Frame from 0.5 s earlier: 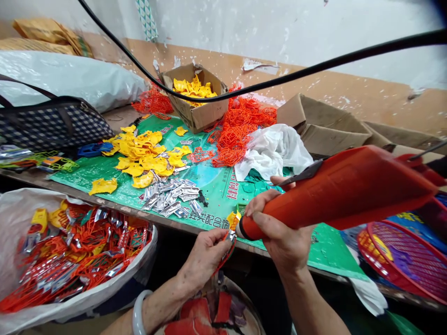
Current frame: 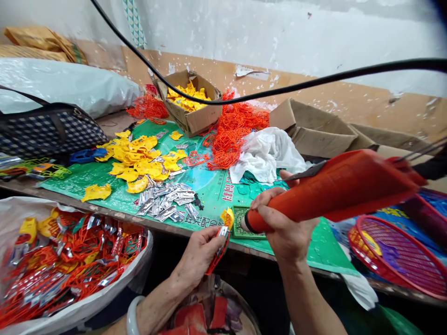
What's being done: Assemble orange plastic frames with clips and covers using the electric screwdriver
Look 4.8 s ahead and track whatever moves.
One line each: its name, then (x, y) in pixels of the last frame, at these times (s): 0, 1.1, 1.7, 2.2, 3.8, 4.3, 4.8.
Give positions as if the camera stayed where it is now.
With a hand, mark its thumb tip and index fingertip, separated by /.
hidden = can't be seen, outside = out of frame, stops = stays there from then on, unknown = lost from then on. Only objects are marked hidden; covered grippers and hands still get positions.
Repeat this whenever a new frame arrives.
red electric screwdriver: (330, 194) (290, 185) (309, 179) (312, 186) (287, 202) (310, 180) (306, 184)
orange plastic frame with yellow cover and silver clips: (222, 238) (223, 237) (222, 237) (222, 239) (215, 243) (214, 237) (205, 244)
left hand: (233, 233)/(234, 239) (228, 232)/(222, 232) (227, 230)/(223, 233) (228, 234)/(225, 234) (227, 231)/(221, 235) (210, 224)/(207, 230) (203, 226)/(210, 225)
right hand: (259, 204)/(267, 201) (257, 196)/(261, 196) (267, 191)/(274, 191) (245, 210)/(256, 196) (226, 223)/(232, 215) (264, 195)/(268, 197) (267, 196)/(274, 194)

